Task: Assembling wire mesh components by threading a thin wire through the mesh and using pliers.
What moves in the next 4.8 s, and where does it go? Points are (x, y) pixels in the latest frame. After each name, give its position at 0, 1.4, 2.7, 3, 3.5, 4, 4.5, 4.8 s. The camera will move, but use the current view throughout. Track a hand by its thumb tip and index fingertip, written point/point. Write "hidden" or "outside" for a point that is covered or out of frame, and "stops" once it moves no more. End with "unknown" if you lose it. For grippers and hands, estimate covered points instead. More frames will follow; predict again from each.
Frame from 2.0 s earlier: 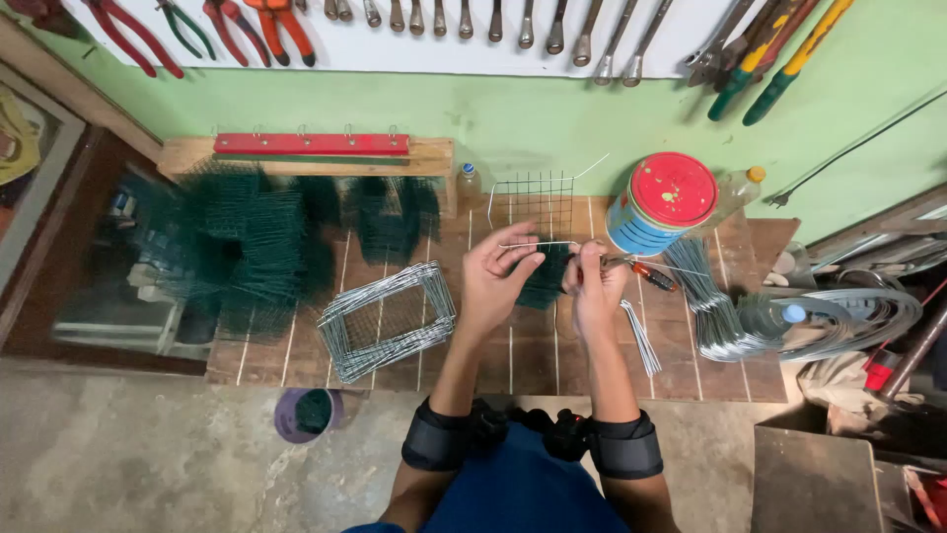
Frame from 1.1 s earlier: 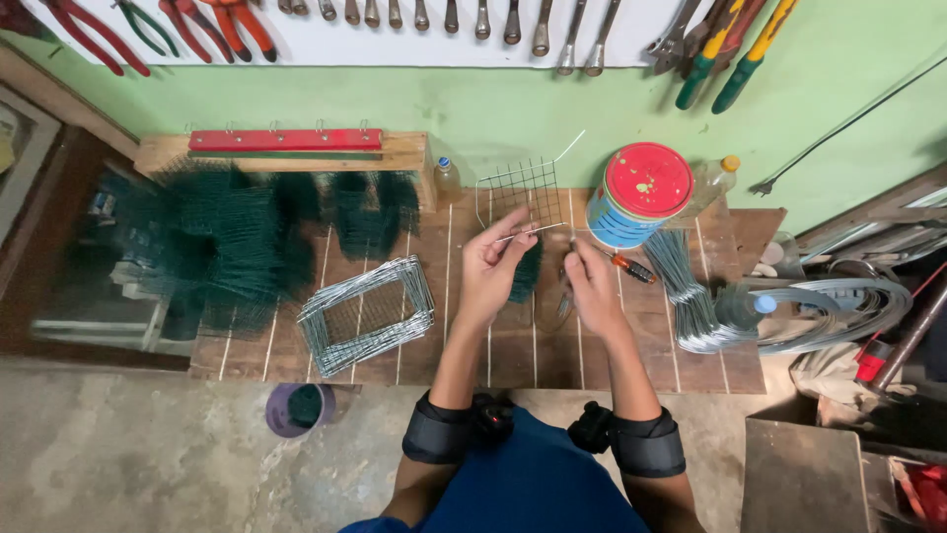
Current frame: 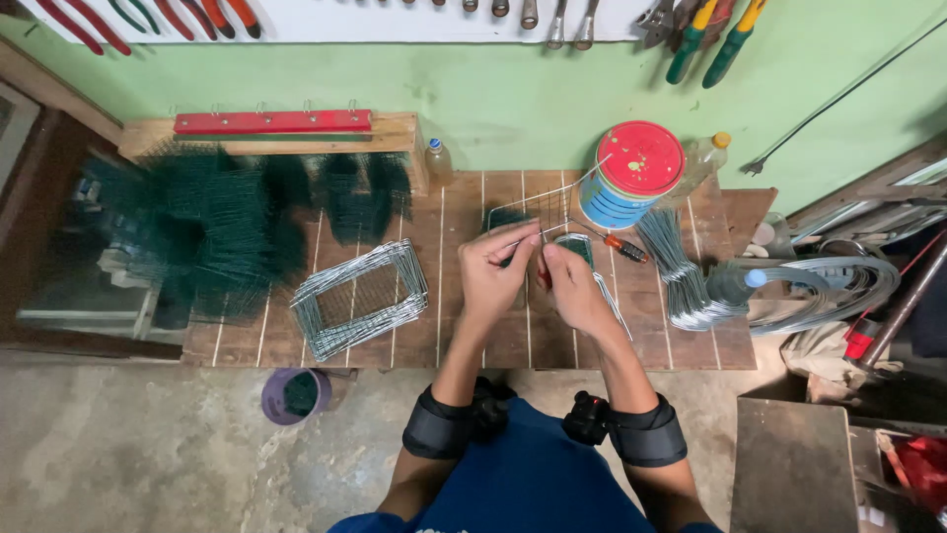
red-handled pliers: (545, 266) (564, 255) (567, 262) (561, 262) (566, 263) (567, 261) (566, 263) (560, 269)
left hand: (532, 238)/(535, 222) (531, 254)/(534, 227) (539, 261)/(542, 234) (534, 257)/(535, 234) (537, 259)/(540, 235) stops
right hand: (549, 247)/(549, 278) (543, 259)/(554, 240) (545, 262)/(553, 257) (542, 260)/(550, 265) (545, 264)/(551, 249) (545, 263)/(553, 247) (550, 260)/(548, 259) (550, 259)/(545, 262)

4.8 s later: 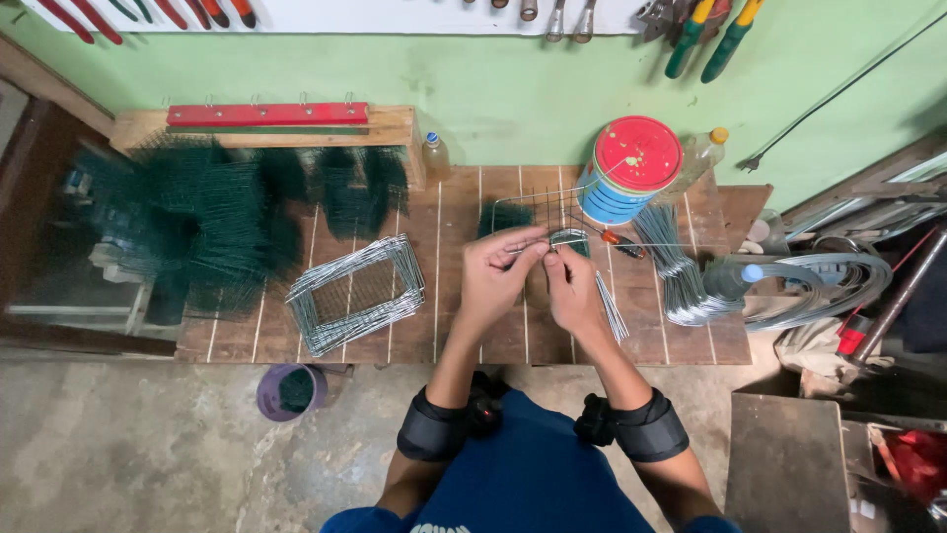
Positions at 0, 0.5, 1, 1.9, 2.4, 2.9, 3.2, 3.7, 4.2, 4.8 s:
red-handled pliers: (559, 264) (574, 237) (574, 237) (562, 252) (588, 239) (598, 217) (583, 234) (587, 246) stops
left hand: (540, 248)/(542, 227) (533, 243)/(539, 222) (534, 247)/(540, 224) (535, 237)/(531, 212) (536, 241)/(514, 201) (514, 234)/(508, 208) (513, 241)/(487, 231) (484, 246)/(488, 235) (534, 278)/(525, 247) (536, 267)/(534, 234)
right hand: (549, 253)/(544, 256) (553, 264)/(570, 240) (551, 264)/(570, 242) (549, 258)/(558, 250) (575, 225)/(567, 235) (585, 203)/(581, 209) (559, 237)/(571, 203) (573, 236)/(572, 251) (588, 236)/(582, 248) (586, 230)/(577, 242)

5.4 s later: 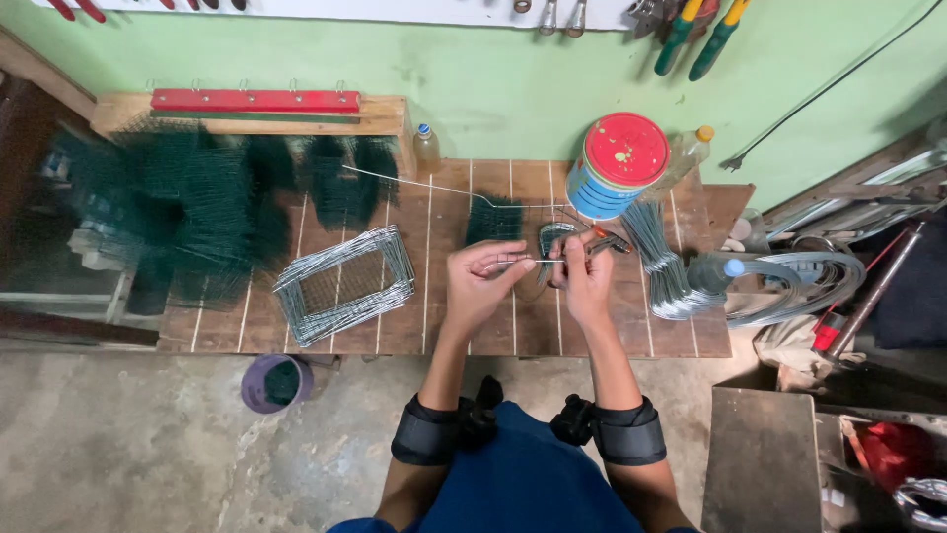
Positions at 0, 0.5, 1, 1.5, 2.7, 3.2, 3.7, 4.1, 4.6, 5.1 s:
wire mesh panel with bent wire frame: (527, 231) (520, 229) (507, 206) (505, 210) (499, 200) (510, 212) (504, 185) (506, 191) (508, 191) (512, 204)
red-handled pliers: (583, 252) (574, 251) (530, 263) (521, 267) (511, 258) (517, 259) (524, 242) (537, 238) (541, 239) (515, 257)
left hand: (527, 266)/(523, 245) (509, 264)/(515, 242) (508, 248)/(508, 226) (509, 249)/(509, 235) (500, 241)/(497, 220) (505, 239)/(511, 229) (497, 227)/(500, 205) (504, 235)/(513, 215) (511, 234)/(519, 217) (503, 225)/(512, 213)
right hand: (573, 240)/(568, 251) (563, 238)/(557, 252) (531, 263)/(528, 270) (526, 261)/(522, 276) (514, 247)/(513, 273) (524, 243)/(520, 277) (509, 236)/(513, 235) (519, 241)/(522, 223) (525, 240)/(527, 235) (524, 236)/(515, 262)

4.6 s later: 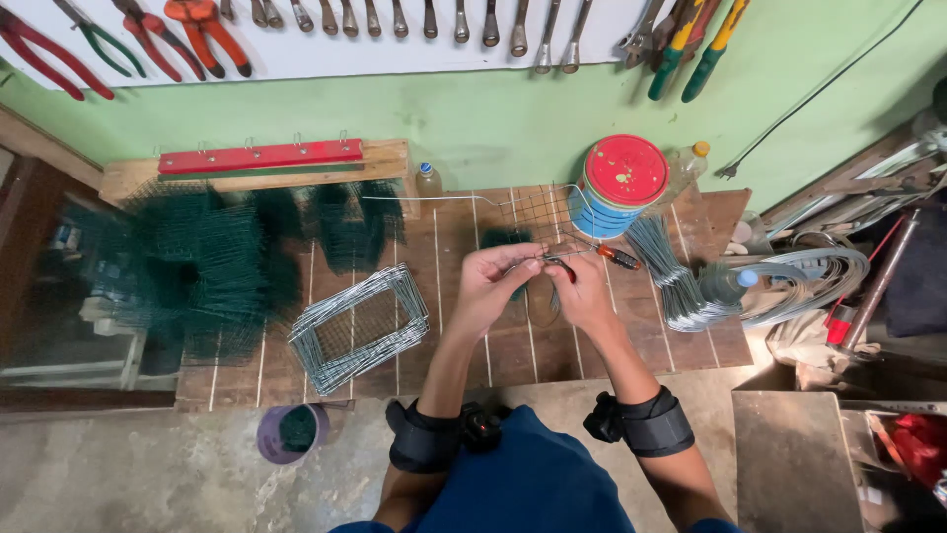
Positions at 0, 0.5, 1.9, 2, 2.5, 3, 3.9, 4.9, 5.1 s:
wire mesh panel with bent wire frame: (525, 222) (531, 235) (553, 235) (551, 236) (541, 244) (525, 255) (499, 253) stops
red-handled pliers: (561, 265) (537, 285) (584, 276) (588, 278) (582, 274) (570, 285) (545, 284) stops
left hand: (534, 265)/(540, 247) (526, 257)/(534, 244) (561, 276)/(564, 256) (551, 275)/(552, 254) (533, 286)/(533, 257) (509, 299)/(517, 268) (480, 281)/(485, 267) (478, 279)/(475, 263) (468, 277)/(475, 260)
right hand: (546, 268)/(546, 262) (544, 264)/(537, 290) (570, 283)/(582, 265) (570, 282)/(587, 266) (570, 259)/(566, 284) (559, 270)/(555, 289) (530, 274)/(531, 289) stops

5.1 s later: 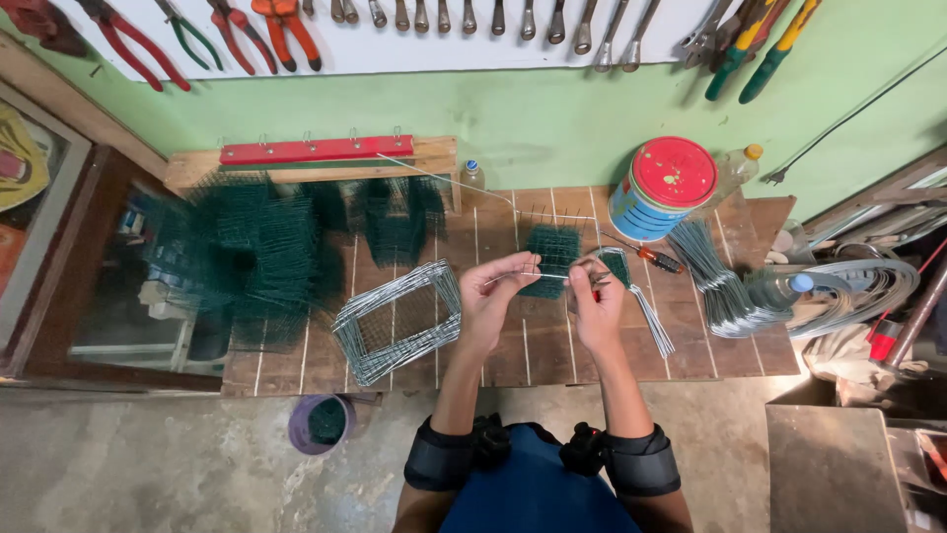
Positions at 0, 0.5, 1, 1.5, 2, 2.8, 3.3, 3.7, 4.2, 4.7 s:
wire mesh panel with bent wire frame: (553, 246) (553, 253) (554, 253) (568, 233) (537, 235) (519, 234) (515, 234) (521, 240) (526, 240) (536, 235)
red-handled pliers: (593, 284) (592, 289) (596, 290) (607, 273) (574, 280) (559, 273) (548, 275) (558, 279) (563, 280) (574, 270)
left hand: (521, 273)/(528, 256) (524, 276)/(525, 267) (526, 277)/(531, 267) (516, 269)/(511, 252) (533, 281)/(533, 251) (515, 268)/(515, 245) (513, 264)/(510, 246) (520, 269)/(518, 252) (522, 270)/(522, 253) (520, 272)/(510, 241)
right hand: (577, 269)/(575, 283) (573, 274)/(574, 291) (578, 274)/(580, 291) (595, 259)/(584, 275) (564, 261)/(553, 278) (538, 261)/(535, 279) (523, 277)/(524, 264) (531, 277)/(535, 265) (534, 278)/(538, 273) (548, 265)/(554, 279)

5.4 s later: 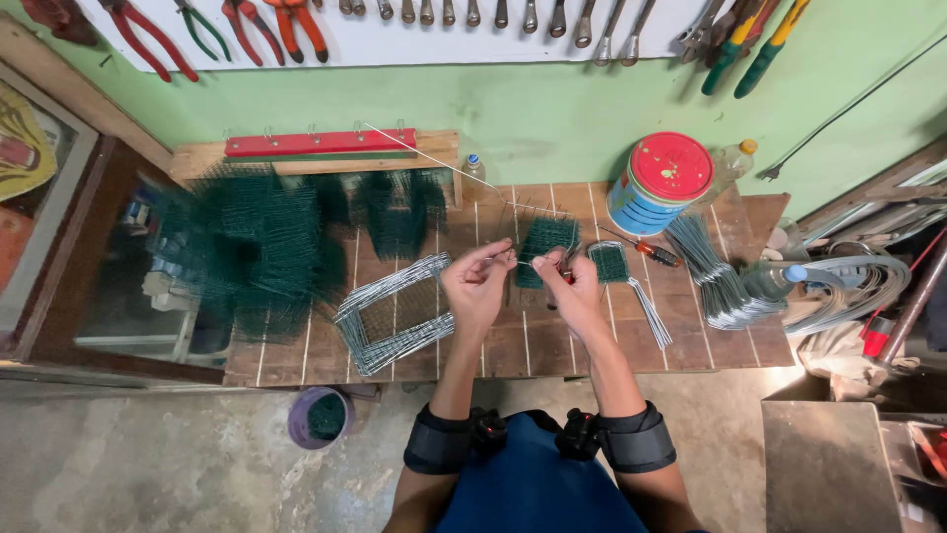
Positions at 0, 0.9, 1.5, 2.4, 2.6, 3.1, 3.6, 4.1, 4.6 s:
wire mesh panel with bent wire frame: (536, 237) (529, 279) (537, 242) (549, 229) (547, 229) (544, 230) (540, 225) stops
red-handled pliers: (564, 266) (595, 262) (607, 263) (613, 274) (611, 279) (603, 276) stops
left hand: (503, 256)/(505, 241) (499, 264)/(485, 220) (517, 252)/(482, 202) (533, 274)/(537, 246) (533, 271)/(534, 246) (525, 259)/(526, 245) (517, 253)/(522, 238) (532, 260)/(528, 228) (533, 254)/(529, 230)
right hand: (538, 263)/(546, 271) (570, 254)/(579, 270) (588, 247)/(580, 261) (603, 252)/(593, 272) (602, 254)/(589, 271) (593, 255)/(585, 266) stops

